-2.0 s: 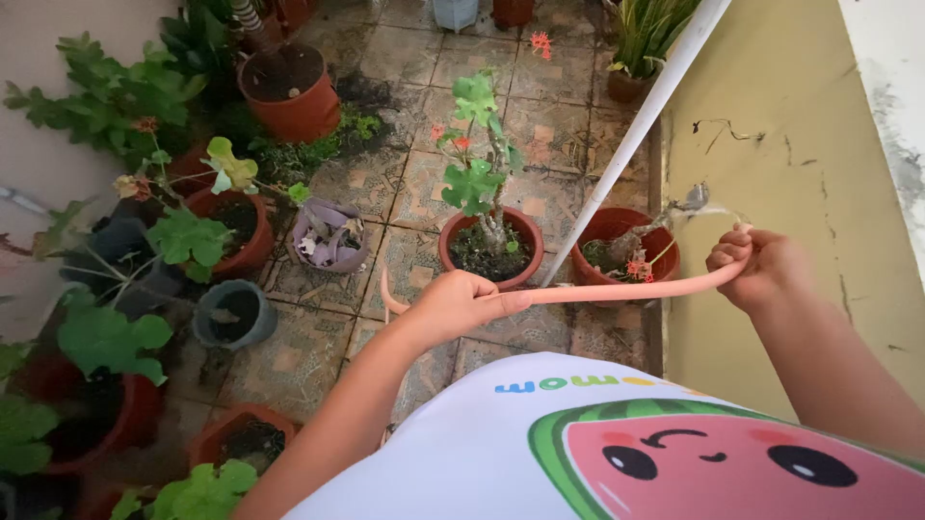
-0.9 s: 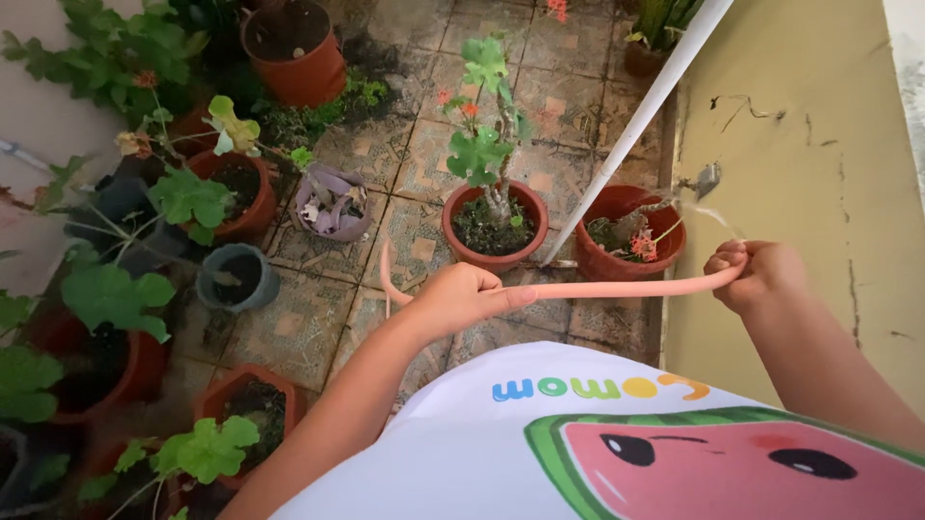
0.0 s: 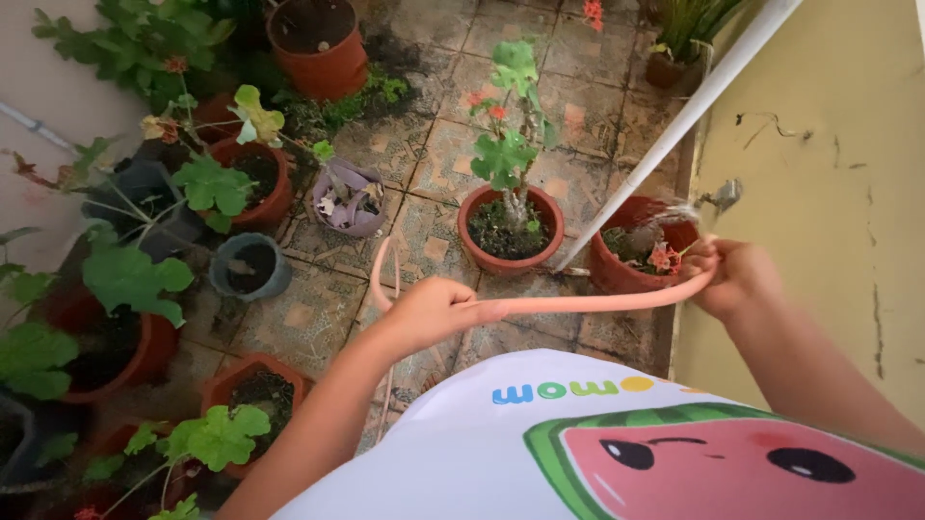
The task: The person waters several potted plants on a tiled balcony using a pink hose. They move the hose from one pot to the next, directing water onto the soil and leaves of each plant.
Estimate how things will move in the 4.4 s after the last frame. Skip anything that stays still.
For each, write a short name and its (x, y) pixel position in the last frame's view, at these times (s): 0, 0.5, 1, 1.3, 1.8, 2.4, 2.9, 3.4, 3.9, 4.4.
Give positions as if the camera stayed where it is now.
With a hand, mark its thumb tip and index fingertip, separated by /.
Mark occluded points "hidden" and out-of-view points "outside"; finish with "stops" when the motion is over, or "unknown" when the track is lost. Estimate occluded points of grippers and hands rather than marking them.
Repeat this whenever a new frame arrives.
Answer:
pink garden hose: (538, 305) (472, 315) (425, 310) (406, 306) (417, 291) (448, 258) (462, 263) stops
left hand: (509, 306)/(450, 317) (428, 331)/(392, 361) (375, 326)/(346, 357) (350, 319)/(319, 353) (367, 299)/(334, 329) (415, 253)/(386, 291) (431, 263)/(404, 301) (441, 273)/(415, 312) (442, 272)/(418, 310) (435, 269)/(405, 307)
right hand: (702, 247)/(712, 245) (617, 220)/(612, 217) (572, 217)/(570, 214) (561, 221)/(559, 219) (566, 214)/(564, 212) (577, 178)/(574, 176) (577, 183)/(575, 182) (576, 184)/(571, 186) (579, 184)/(575, 186) (587, 188)/(582, 189)

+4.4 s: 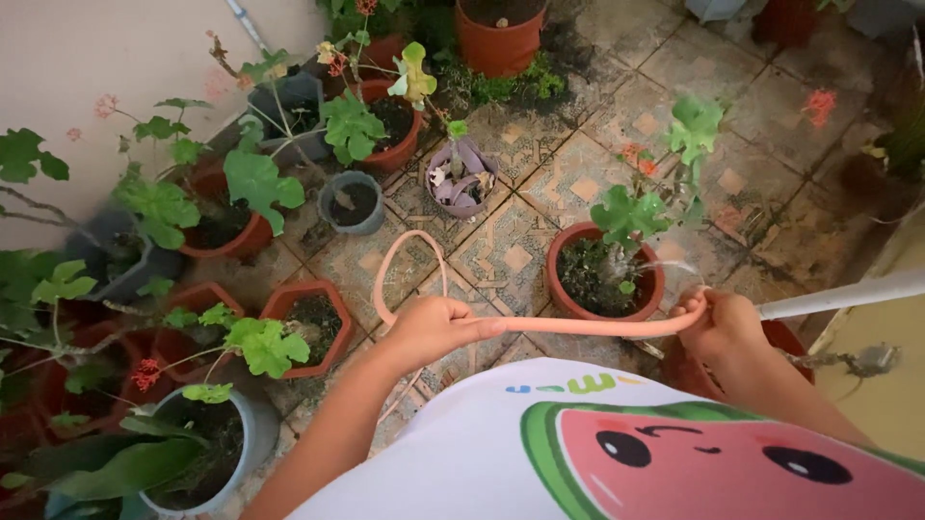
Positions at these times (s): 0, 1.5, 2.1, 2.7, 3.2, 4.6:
pink garden hose: (536, 324) (532, 316) (521, 323) stops
left hand: (503, 330)/(458, 349) (486, 318)/(444, 338) (486, 320)/(424, 325) (479, 326)/(439, 346) (470, 325)/(432, 347) (468, 330)/(422, 351)
right hand: (705, 293)/(698, 292) (708, 290)/(702, 286) (690, 309)/(696, 303) (685, 321)/(681, 321) (678, 320)/(675, 320) (681, 318)/(672, 316)

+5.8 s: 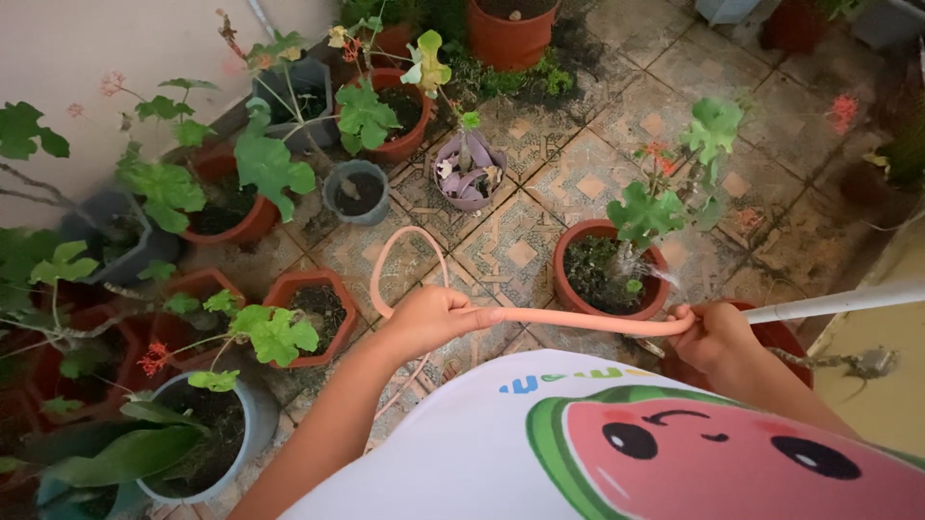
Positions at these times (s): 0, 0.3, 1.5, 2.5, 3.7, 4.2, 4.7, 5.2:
left hand: (498, 317)/(459, 338) (502, 316)/(460, 337) (508, 317)/(465, 338) (502, 318)/(461, 338) (490, 329)/(451, 350) stops

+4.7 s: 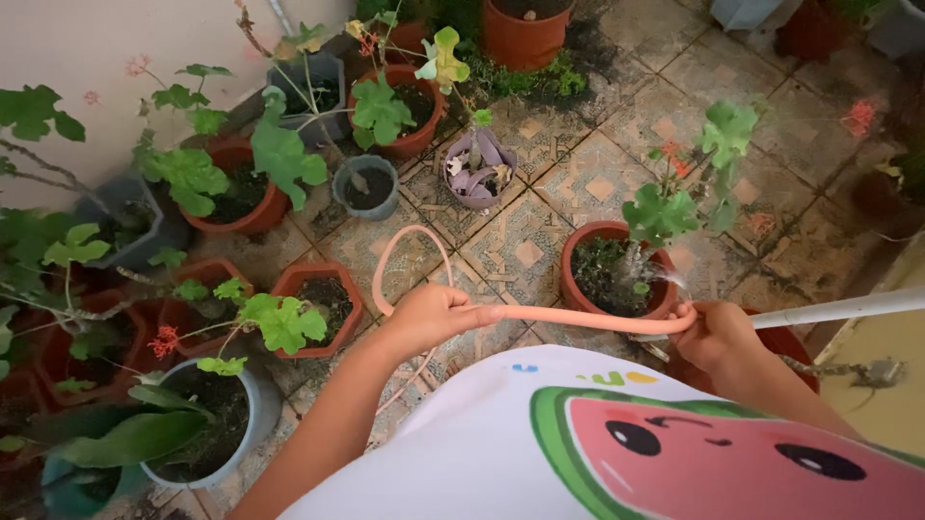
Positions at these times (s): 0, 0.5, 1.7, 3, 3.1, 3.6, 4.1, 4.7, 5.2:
right hand: (695, 308)/(685, 307) (696, 308)/(686, 305) (694, 306)/(685, 302) (700, 303)/(692, 298) (699, 303)/(693, 298) (700, 300)/(691, 297) (701, 295)/(692, 293) (698, 286)/(693, 284) (692, 297)/(684, 295)

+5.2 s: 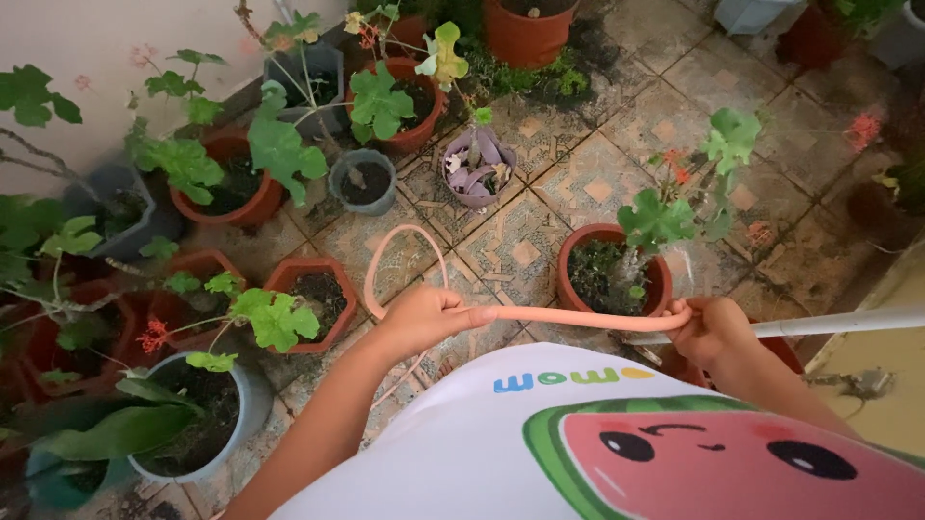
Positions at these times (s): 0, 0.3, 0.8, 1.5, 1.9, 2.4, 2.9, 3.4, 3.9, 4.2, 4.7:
left hand: (492, 315)/(450, 336) (486, 318)/(447, 340) (486, 318)/(447, 342) (484, 324)/(440, 347) (481, 326)/(435, 348) (480, 328)/(441, 350) (483, 326)/(441, 350) (490, 319)/(448, 342) (496, 313)/(456, 337) stops

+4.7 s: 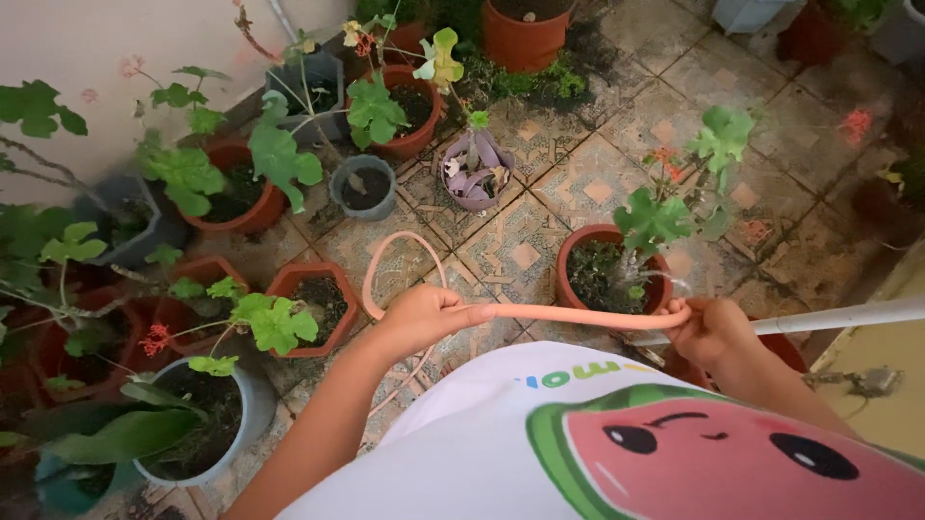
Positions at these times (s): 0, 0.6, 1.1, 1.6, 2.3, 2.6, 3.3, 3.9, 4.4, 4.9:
left hand: (490, 314)/(449, 336) (496, 318)/(455, 341) (494, 322)/(449, 345) (502, 322)/(459, 344) (503, 325)/(460, 347) (508, 326)/(464, 347) (510, 326)/(469, 346) (505, 316)/(463, 338) (494, 309)/(435, 314) (469, 310)/(410, 317)
right hand: (689, 305)/(680, 303) (684, 305)/(679, 304) (680, 299)/(674, 296) (691, 295)/(685, 294) (699, 295)/(692, 292) (702, 297)/(696, 294) (697, 299)/(694, 297) (697, 296)/(694, 293) (687, 294)/(690, 288) (666, 266)/(667, 254)

